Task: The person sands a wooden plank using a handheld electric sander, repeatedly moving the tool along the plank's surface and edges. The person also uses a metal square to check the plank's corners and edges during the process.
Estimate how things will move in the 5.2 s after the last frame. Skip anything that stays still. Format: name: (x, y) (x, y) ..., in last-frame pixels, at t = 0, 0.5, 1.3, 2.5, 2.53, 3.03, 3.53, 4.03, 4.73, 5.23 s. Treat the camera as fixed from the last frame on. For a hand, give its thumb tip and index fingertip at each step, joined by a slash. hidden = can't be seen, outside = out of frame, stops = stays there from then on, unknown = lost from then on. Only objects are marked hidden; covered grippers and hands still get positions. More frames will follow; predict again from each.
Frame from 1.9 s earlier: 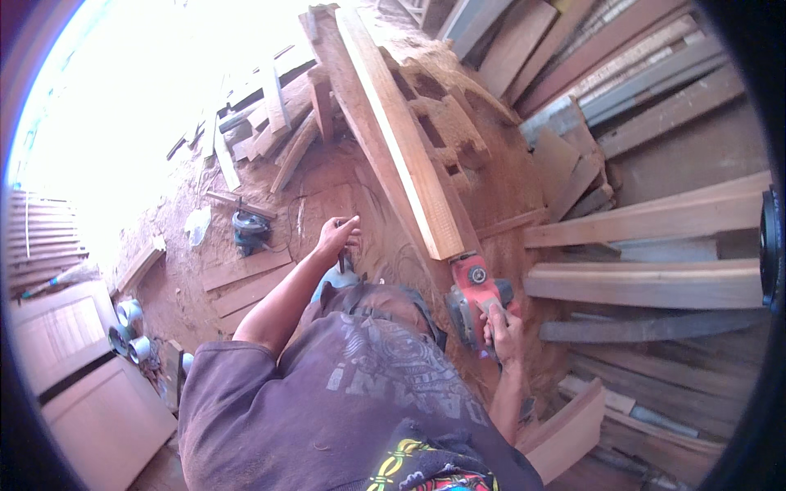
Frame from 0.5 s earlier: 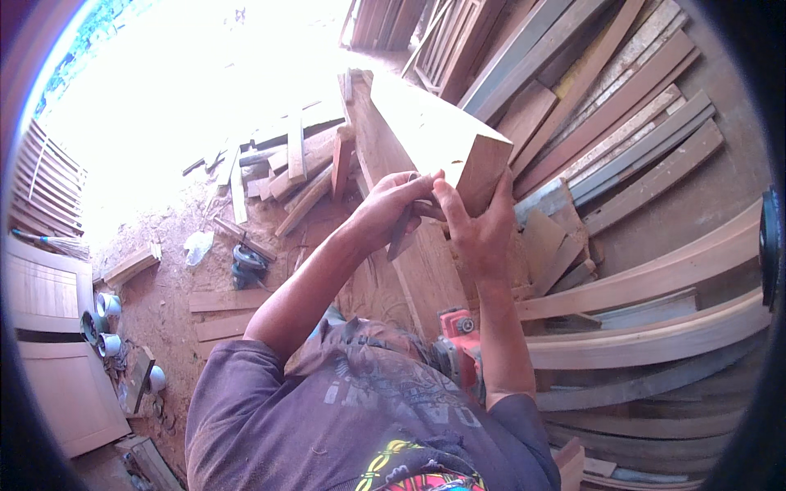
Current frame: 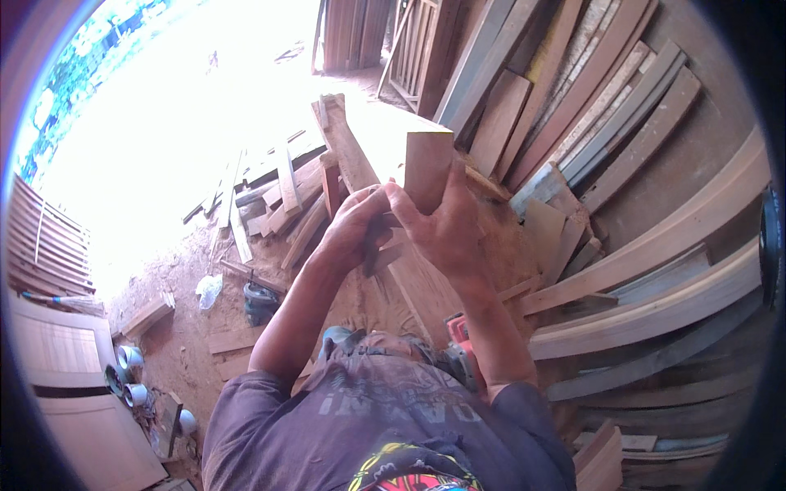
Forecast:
light wooden beam: (393, 137) (393, 142) (396, 211) (399, 219) stops
red electric planer/sander: (461, 344) (461, 344) (461, 344) (480, 340) (481, 341) (490, 331) (429, 275) (407, 246) (375, 167) (437, 261)
metal try square: (375, 255) (377, 256) (317, 341) (431, 278) (433, 276) (441, 275) (342, 253) (296, 269) (296, 236) (395, 170)
left hand: (384, 183)/(397, 197) (377, 183)/(393, 195) (286, 307)/(302, 311) (399, 300)/(398, 293) (407, 298)/(405, 293) (413, 295)/(412, 290) (335, 303)/(333, 299) (301, 314)/(297, 312) (299, 283)/(296, 282) (370, 194)/(370, 187)
right hand: (391, 188)/(432, 152) (386, 184)/(426, 146) (430, 314)/(450, 285) (487, 361)/(478, 372) (486, 361)/(478, 372) (504, 358)/(483, 370) (472, 312)/(471, 339) (465, 287)/(459, 314) (406, 178)/(399, 204) (477, 314)/(469, 340)

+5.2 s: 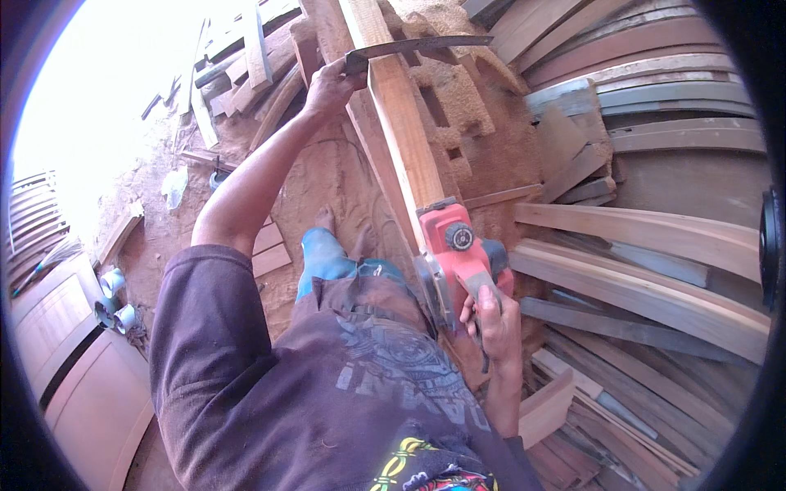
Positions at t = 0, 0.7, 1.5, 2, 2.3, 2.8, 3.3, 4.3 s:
red electric planer/sander: (459, 264) (433, 161) outside outside (392, 44) outside (418, 154) (466, 291)
metal try square: (399, 47) outside (277, 0) (238, 56) (250, 63) (225, 77) (257, 106) (277, 205)
left hand: (360, 75)/(361, 65) (350, 10)/(348, 5) (262, 40)/(260, 39) (230, 100)/(228, 96) (240, 104)/(239, 104) (226, 123)/(224, 124) (257, 159)/(254, 156) (282, 202)/(282, 210)
right hand: (485, 286)/(467, 308) (462, 176)/(453, 206) outside outside (414, 31)/(407, 61) outside (443, 144)/(440, 185) (485, 297)/(471, 308)

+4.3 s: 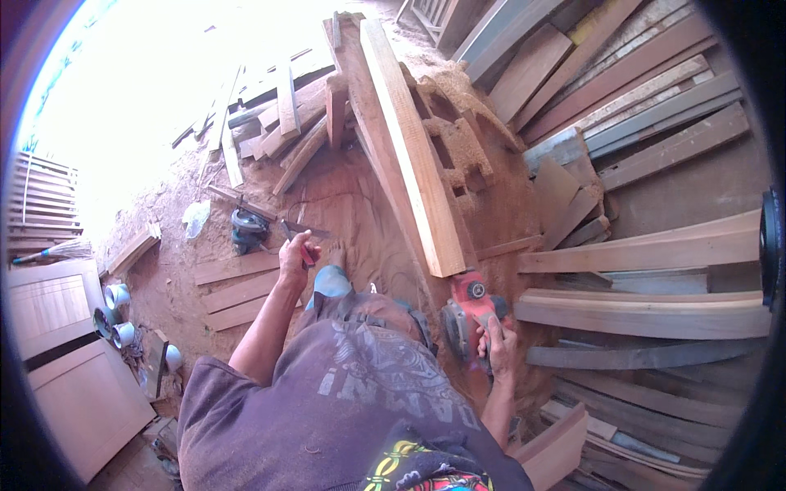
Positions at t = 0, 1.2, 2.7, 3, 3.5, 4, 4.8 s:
light wooden beam: (411, 150) (440, 95) (415, 72) (414, 131) (407, 141) (414, 144) (414, 144)
red electric planer/sander: (474, 317) (484, 338) (484, 338) (484, 338) (484, 338) (483, 311) (448, 254)
metal try square: (301, 233) (404, 124) (375, 94) (350, 181) (380, 211) (387, 213) (392, 217)
left hand: (306, 230)/(305, 238) (444, 140)/(439, 139) (403, 104)/(406, 110) (377, 201)/(363, 201) (406, 217)/(399, 220) (411, 216)/(406, 222) (416, 221)/(411, 230)
right hand: (493, 318)/(479, 333) (463, 177)/(523, 124) (421, 118)/(482, 78) (436, 250)/(475, 226) (432, 267)/(464, 239) (497, 324)/(474, 336) (487, 280)/(478, 305)

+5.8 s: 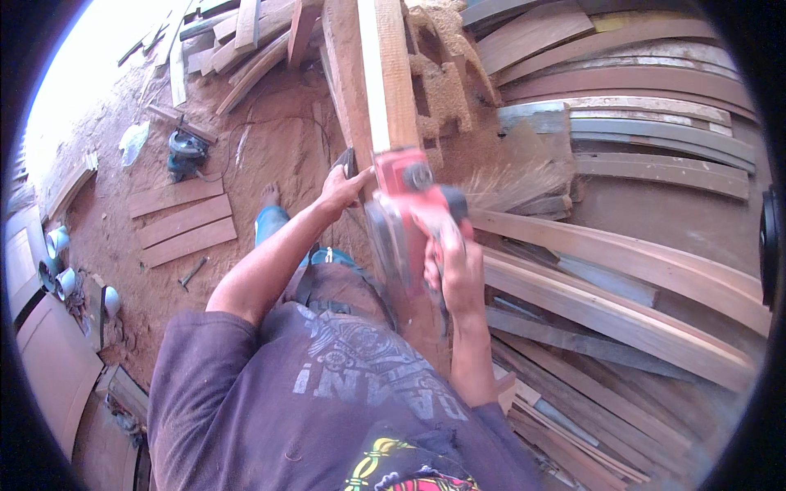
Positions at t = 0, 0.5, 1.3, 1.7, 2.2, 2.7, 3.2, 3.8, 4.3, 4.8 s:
red electric planer/sander: (415, 215) (427, 228) outside hidden hidden hidden hidden (455, 333) (529, 347) (457, 327)
metal try square: (348, 162) (346, 159) (314, 67) (323, 83) (325, 78) (328, 85) (322, 54) (253, 152) (266, 167) (248, 176)
left hand: (374, 172)/(361, 175) (371, 170)/(356, 171) (355, 72)/(330, 80) (351, 93)/(331, 85) (358, 83)/(334, 93) (359, 93)/(335, 103) (346, 66)/(342, 68) (278, 157)/(272, 165) (272, 168)/(270, 168) (267, 182)/(266, 185)
right hand: (447, 227)/(430, 257) (456, 247)/(430, 265) (435, 46)/(424, 79) outside outside outside outside/(406, 27) (451, 335)/(426, 341) (469, 276)/(440, 274) (440, 321)/(425, 327)

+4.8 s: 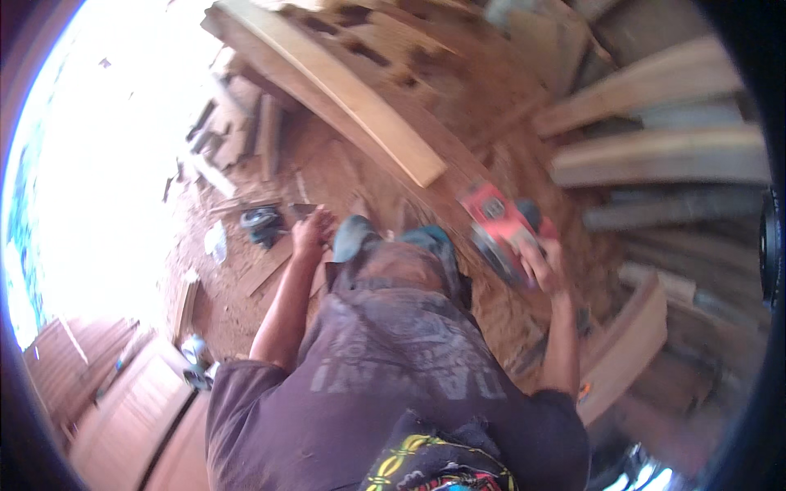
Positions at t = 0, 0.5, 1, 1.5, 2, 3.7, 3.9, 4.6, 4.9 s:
light wooden beam: (340, 83) (340, 83) (317, 68) outside outside outside outside outside outside
red electric planer/sander: (506, 233) (509, 245) (467, 311) stops
metal try square: (303, 211) (339, 177) (365, 158) (243, 44) (233, 53) (230, 66) (231, 65) (230, 60) (228, 67)
left hand: (320, 206)/(323, 209) (357, 175)/(360, 179) (397, 151)/(404, 153) (273, 34)/(297, 36) (258, 44)/(283, 40) (253, 54)/(287, 52) (250, 54)/(288, 49) (248, 53)/(280, 52) (244, 58)/(274, 56)
right hand: (525, 240)/(517, 253) (529, 242)/(534, 247) (406, 173)/(425, 125) (263, 28)/outside (242, 44)/outside (248, 52)/outside (251, 53)/outside (237, 50)/outside (240, 56)/outside

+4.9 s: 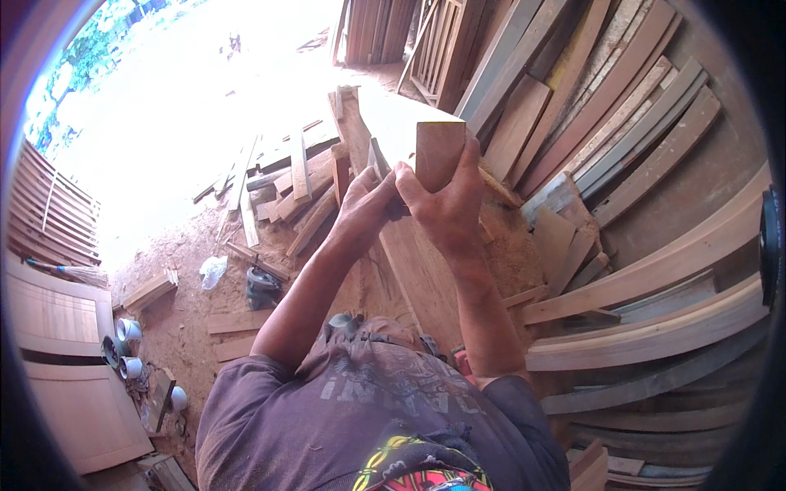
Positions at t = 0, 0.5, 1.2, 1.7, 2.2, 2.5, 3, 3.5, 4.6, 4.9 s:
light wooden beam: (411, 130) (398, 144) (407, 192) (406, 222) stops
red electric planer/sander: (464, 365) (464, 365) (464, 365) (464, 365) (495, 357) (491, 365) (474, 302) (396, 136) (425, 211) (410, 154)
metal try square: (378, 160) (296, 128) (456, 220) (448, 275) (448, 275) (450, 273) (447, 274) (317, 230) (405, 153) (390, 151)
left hand: (395, 164)/(403, 174) (280, 176)/(300, 162) (412, 259)/(413, 250) (418, 293)/(414, 291) (413, 297)/(412, 292) (415, 296)/(414, 291) (413, 294)/(413, 290) (315, 279)/(314, 278) (379, 172)/(379, 166) (366, 179)/(364, 177)
right hand: (404, 164)/(443, 129) (386, 180)/(432, 140) (414, 276)/(450, 243) (418, 309)/(444, 296) (481, 377)/(501, 369) (491, 395)/(480, 404) (490, 345)/(483, 368) (444, 231)/(439, 256) (464, 284)/(459, 309) (458, 245)/(454, 273)

